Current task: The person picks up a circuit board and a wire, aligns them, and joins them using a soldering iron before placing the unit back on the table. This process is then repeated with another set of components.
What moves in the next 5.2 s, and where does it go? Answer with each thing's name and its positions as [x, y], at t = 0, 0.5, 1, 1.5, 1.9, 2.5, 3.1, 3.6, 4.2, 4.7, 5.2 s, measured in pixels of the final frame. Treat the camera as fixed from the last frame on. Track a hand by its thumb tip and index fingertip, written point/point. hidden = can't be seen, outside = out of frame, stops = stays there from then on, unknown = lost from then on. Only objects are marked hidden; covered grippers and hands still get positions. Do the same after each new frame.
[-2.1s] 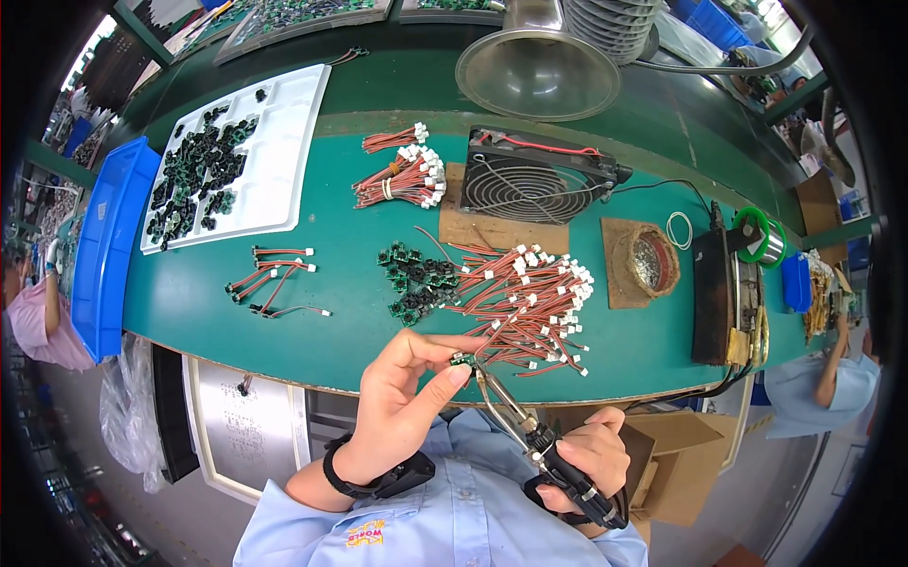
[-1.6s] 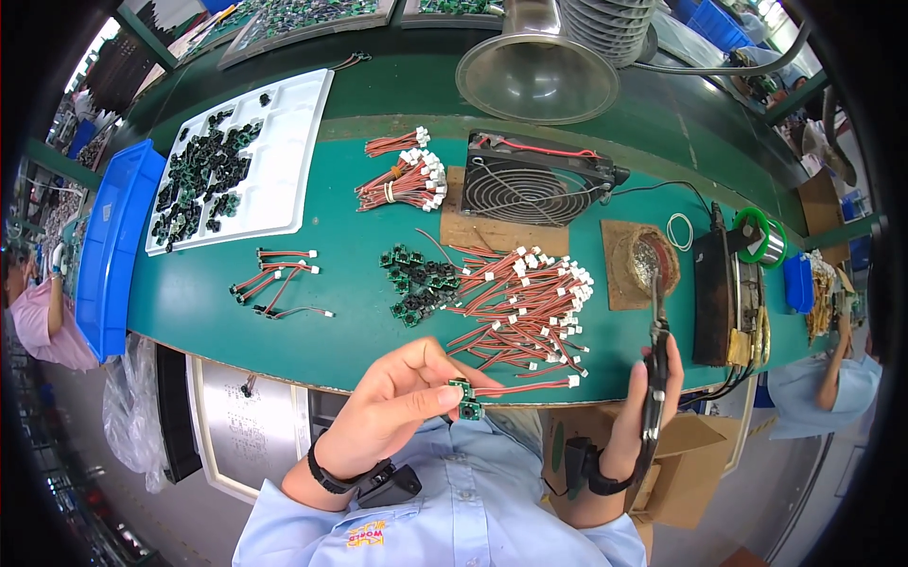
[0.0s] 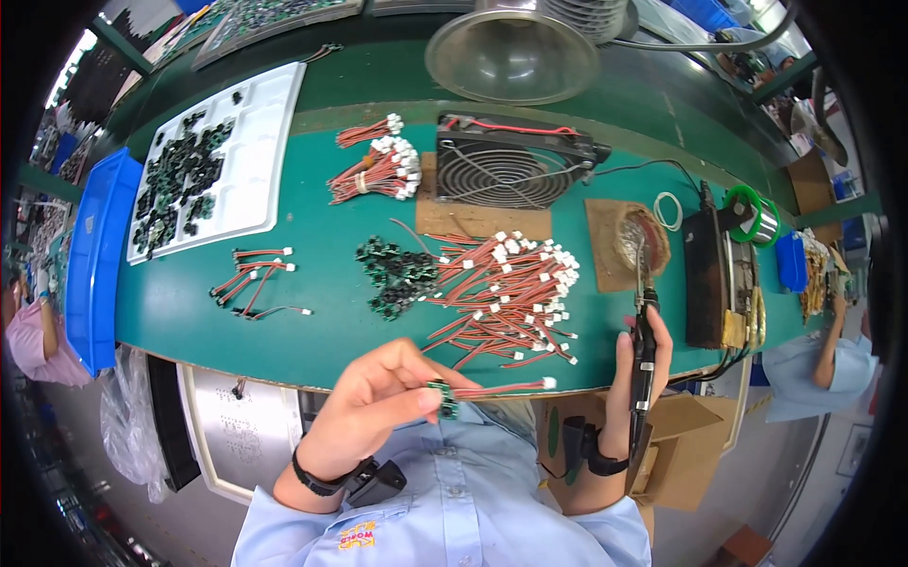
black soldering iron with solder feed tube: [644, 337] [546, 345] [553, 345] [552, 331] [563, 341] [531, 375] [556, 344] [553, 344] [536, 363] [588, 335] [586, 336]
small green circuit board with red lead: [443, 398] [392, 376] [395, 353] [389, 334] [389, 334] [389, 334] [389, 334] [389, 334] [389, 334] [390, 339] [433, 387]
red and black wire with white connector: hidden hidden hidden [488, 363] [492, 382] [486, 409] [510, 385] [521, 392] [489, 425] [543, 404] [535, 426]
left hand: [433, 394]/[425, 385] [383, 367]/[378, 365] [392, 355]/[392, 344] [454, 389]/[452, 350] [480, 389]/[484, 368] [468, 414]/[468, 412] [494, 401]/[501, 383] [505, 402]/[507, 392] [463, 428]/[464, 424] [390, 345]/[378, 330] [437, 397]/[447, 375]
right hand: [626, 336]/[648, 313] [532, 384]/[529, 368] [529, 379]/[529, 368] [504, 375]/[525, 368] [506, 394]/[531, 382] [501, 419]/[504, 417] [532, 398]/[537, 378] [536, 406]/[541, 386] [496, 429]/[528, 408] [533, 410]/[584, 377] [512, 430]/[577, 401]

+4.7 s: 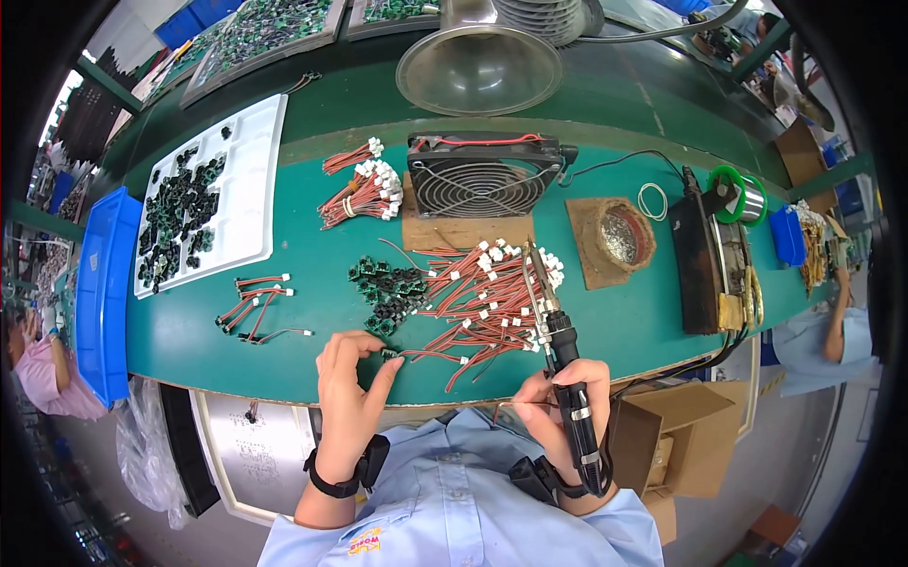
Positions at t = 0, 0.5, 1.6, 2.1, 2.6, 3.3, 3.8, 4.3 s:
black soldering iron with solder feed tube: [560, 337] [550, 339] [553, 364] [559, 357] [559, 353] [559, 347] [550, 350] [577, 331]
small green circuit board with red lead: [387, 354] [426, 395] [453, 417] [457, 416] [456, 414] [460, 416] [466, 421] [458, 409]
red and black wire with white connector: [522, 404] [508, 424] [510, 446] [525, 438] [529, 433] [538, 431] [539, 431] [526, 413]
left hand: [384, 360]/[372, 347] [419, 401]/[428, 382] [458, 417]/[485, 406] [473, 407]/[491, 397] [477, 404]/[495, 393] [487, 411]/[501, 398] [499, 415]/[502, 403] [472, 413]/[466, 402]
right hand: [515, 411]/[559, 376] [490, 429]/[543, 399] [498, 448]/[541, 425] [511, 436]/[558, 417] [511, 434]/[559, 413] [520, 435]/[567, 405] [530, 431]/[560, 412] [528, 424]/[561, 383]

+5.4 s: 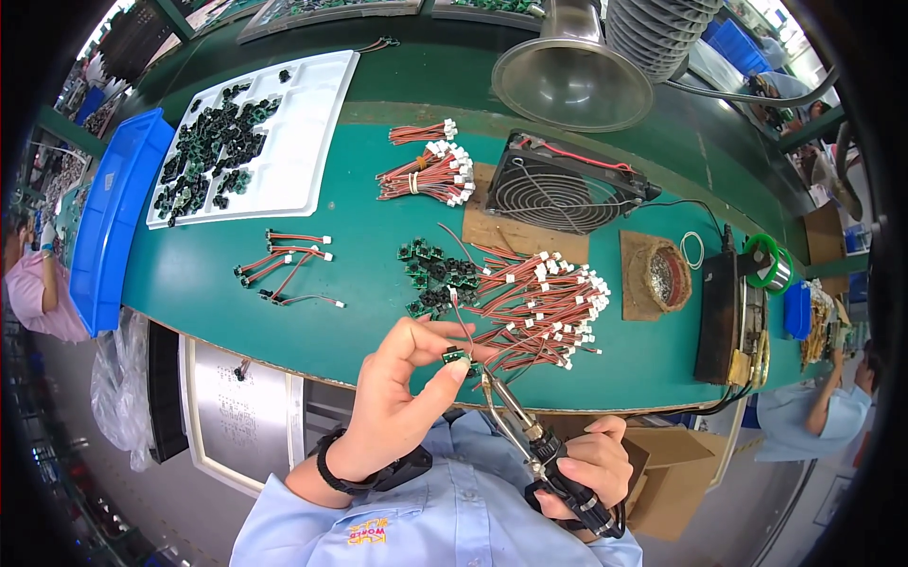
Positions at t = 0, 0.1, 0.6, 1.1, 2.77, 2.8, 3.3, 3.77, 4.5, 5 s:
black soldering iron with solder feed tube: [545, 451] [546, 452] [548, 456] [547, 458] [652, 421] [642, 433] [607, 442] [694, 429] [666, 527] [632, 525]
small green circuit board with red lead: [461, 361] [462, 363] [463, 366] [460, 364] [490, 469] [501, 481] [386, 366] [293, 292] stops
red and black wire with white connector: [463, 326] [463, 327] [463, 329] [461, 326] [539, 477] [544, 487] [453, 375] [331, 268] stops
red and black wire with white connector: hidden hidden hidden hidden hidden hidden hidden [539, 434] [551, 487] [594, 553]
left hand: [458, 366]/[446, 360] [461, 369]/[445, 361] [463, 374]/[447, 366] [468, 371]/[453, 365] [482, 500]/[486, 483] [493, 517]/[499, 500] [368, 414]/[360, 387] [454, 462]/[467, 446] [519, 506]/[533, 498] [560, 556]/[577, 553]
right hand: [526, 492]/[556, 462] [526, 493]/[557, 464] [528, 497]/[558, 465] [530, 500]/[561, 471] [608, 462]/[644, 426] [596, 477]/[632, 439] [536, 496]/[569, 472] [654, 461]/[681, 443] [618, 553]/[645, 542] [595, 545]/[619, 549]

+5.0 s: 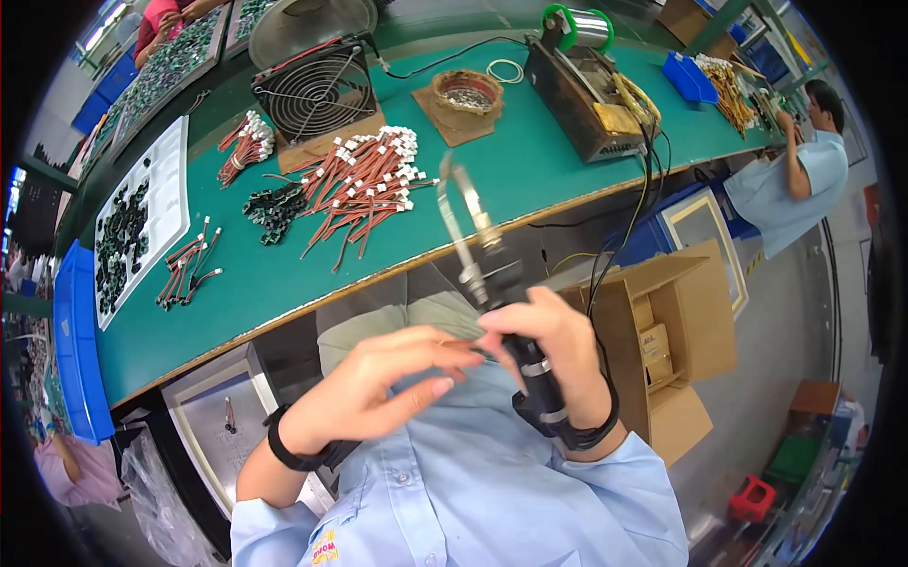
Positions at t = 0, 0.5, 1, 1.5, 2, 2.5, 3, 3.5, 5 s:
black soldering iron with solder feed tube: [502, 276] [581, 232] [552, 238] [571, 223] [539, 231] [545, 221] [376, 138] [264, 155] [266, 133]
red and black wire with white connector: [475, 347] [534, 304] [504, 309] [523, 293] [494, 303] [500, 290] [334, 204] [232, 197] [242, 174]
left hand: [443, 381]/[466, 366] [468, 370]/[471, 362] [463, 373]/[470, 368] [380, 334]/[377, 333] [378, 357]/[375, 344] [366, 322]/[359, 317] [290, 359]/[287, 332] [235, 224]/[242, 230] [221, 207]/[230, 196]
right hand: [492, 345]/[493, 313] [540, 300]/[571, 274] [511, 307]/[542, 278] [530, 294]/[561, 264] [504, 300]/[531, 271] [508, 290]/[536, 261] [360, 211]/[360, 160] [257, 219]/[230, 182] [251, 203]/[262, 146]

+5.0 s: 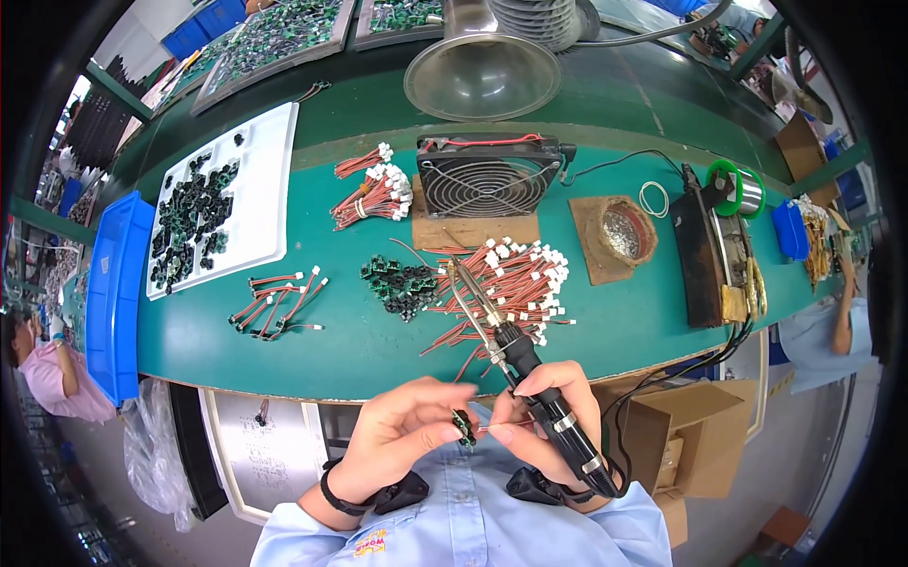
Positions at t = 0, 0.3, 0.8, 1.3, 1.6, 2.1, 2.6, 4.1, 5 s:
black soldering iron with solder feed tube: [516, 352] [508, 341] [511, 332] [522, 330] [531, 327] [525, 331] [544, 314] [496, 429] [502, 436]
red and black wire with white connector: [504, 424] [491, 422] [496, 410] [513, 407] [522, 404] [530, 406] [501, 393] [427, 342] [431, 345]
small green circuit board: [464, 427] [464, 423] [472, 410] [490, 407] [497, 407] [501, 410] [480, 401] [395, 361] [398, 364]
left hand: [467, 437]/[469, 417] [448, 417]/[462, 398] [453, 403]/[472, 387] [469, 406]/[487, 390] [476, 406]/[491, 388] [481, 408]/[491, 391] [476, 407]/[466, 390] [400, 369]/[385, 362] [402, 376]/[387, 366]
right hand: [492, 431]/[521, 385] [478, 426]/[508, 382] [482, 418]/[511, 377] [495, 414]/[525, 373] [505, 411]/[536, 369] [513, 414]/[537, 369] [508, 396]/[534, 357] [488, 478]/[502, 438] [496, 485]/[508, 445]

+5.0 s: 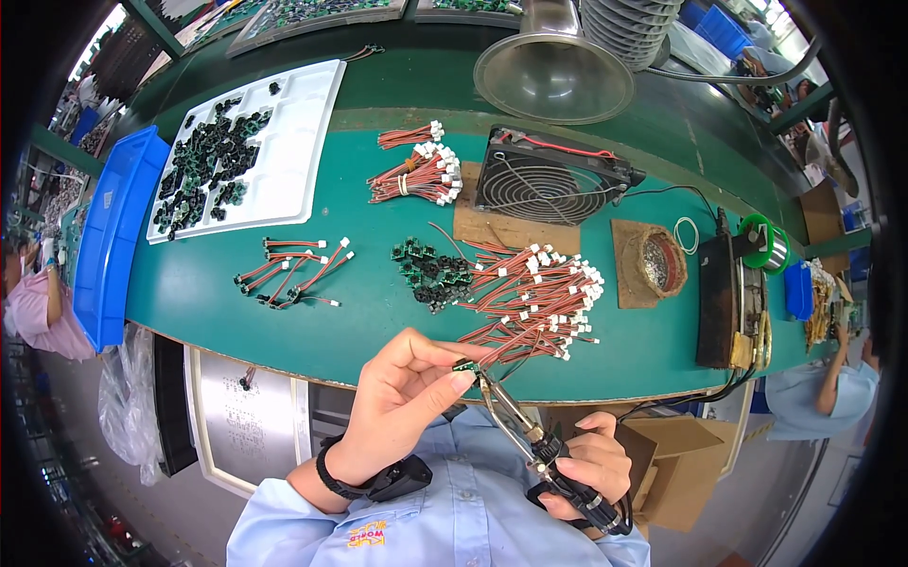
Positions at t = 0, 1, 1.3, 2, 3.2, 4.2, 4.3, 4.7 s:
black soldering iron with solder feed tube: [549, 451] [572, 454] [563, 459] [675, 350] [544, 359] [590, 531] [557, 532] [521, 487]
red and black wire with white connector: [501, 352] [533, 370] [522, 375] [539, 376] outside stops
small green circuit board: [467, 370] [490, 389] [478, 393] [490, 396] outside stops
red and black wire with white connector: hidden hidden hidden hidden [506, 385] [547, 548] [514, 550] [470, 519]
left hand: [463, 381]/[448, 368] [478, 395]/[469, 379] [471, 399]/[461, 384] [476, 397]/[466, 383] [437, 384]/[432, 359] [521, 562]/[518, 552] [480, 564]/[477, 554] [440, 539]/[428, 533]
right hand: [534, 500]/[558, 461] [563, 496]/[580, 460] [554, 498]/[570, 463] [655, 358]/[680, 336] [526, 396]/[527, 388] [546, 546]/[566, 547] [514, 544]/[531, 547] [500, 519]/[494, 510]

